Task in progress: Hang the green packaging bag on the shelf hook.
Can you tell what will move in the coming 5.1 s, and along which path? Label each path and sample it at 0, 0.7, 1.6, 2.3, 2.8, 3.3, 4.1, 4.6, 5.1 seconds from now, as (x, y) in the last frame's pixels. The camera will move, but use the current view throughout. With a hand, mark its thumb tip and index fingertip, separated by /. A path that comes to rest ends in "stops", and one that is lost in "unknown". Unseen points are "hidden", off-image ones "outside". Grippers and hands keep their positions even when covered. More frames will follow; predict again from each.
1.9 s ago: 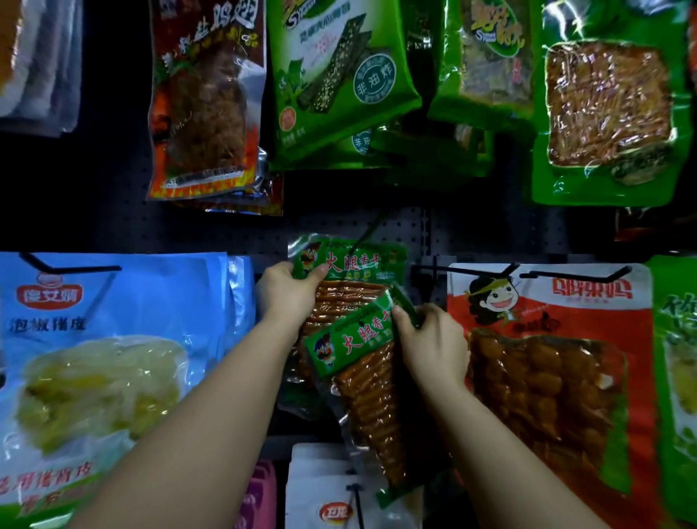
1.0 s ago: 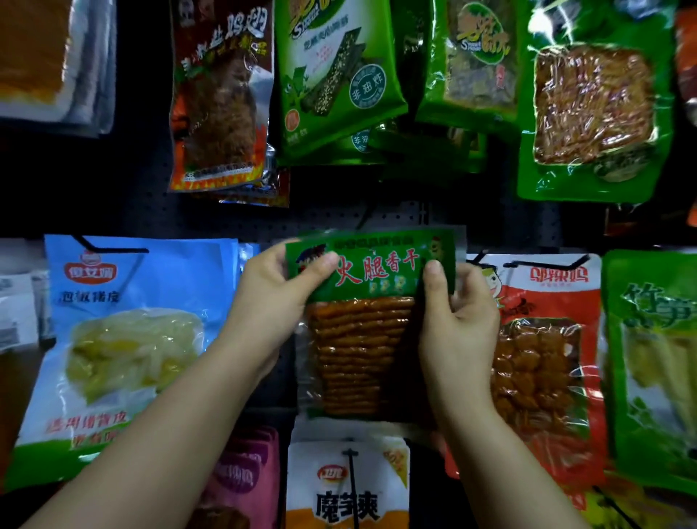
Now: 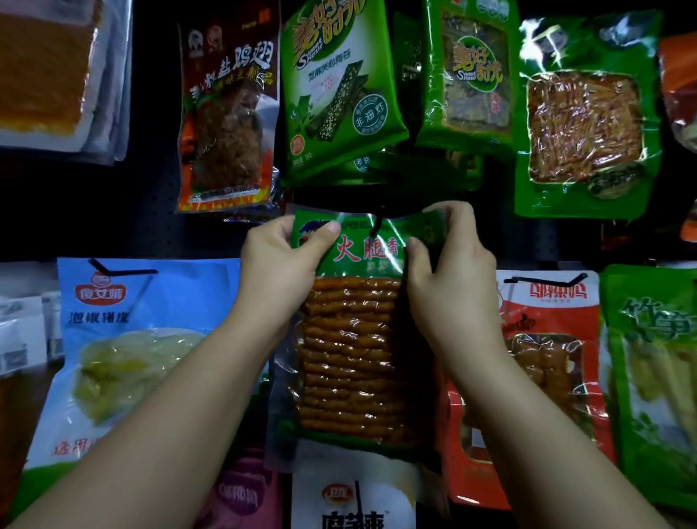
green-topped dried tofu packet: (362, 336) (351, 321) (359, 345) stops
left hand: (336, 222)/(339, 229) (324, 282)/(320, 294) outside unknown
right hand: (410, 235)/(419, 209) (387, 277)/(380, 309) outside unknown

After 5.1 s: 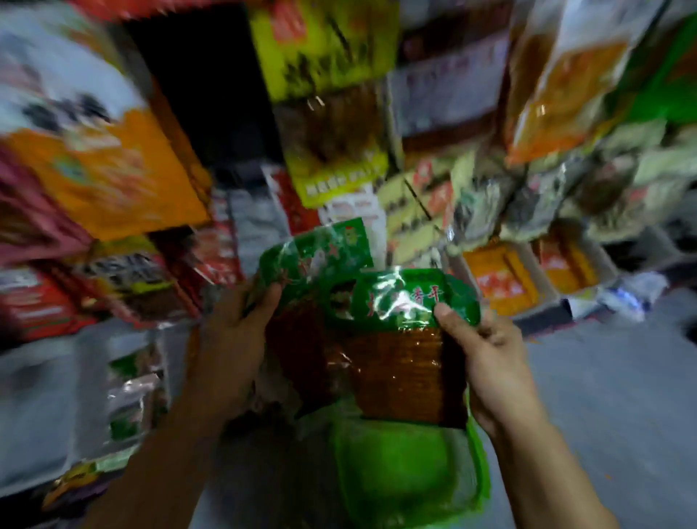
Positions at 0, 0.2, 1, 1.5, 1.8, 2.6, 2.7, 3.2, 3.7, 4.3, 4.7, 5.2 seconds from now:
green-topped dried tofu packet: (307, 322) (185, 214) hidden hidden hidden outside outside hidden hidden hidden hidden hidden
green-topped dried tofu packet: (403, 349) (288, 257) outside outside outside outside outside outside hidden outside outside outside
left hand: (279, 282)/(287, 269) (122, 159)/(146, 166) unknown
right hand: (432, 307)/(426, 318) (329, 167)/(335, 194) unknown

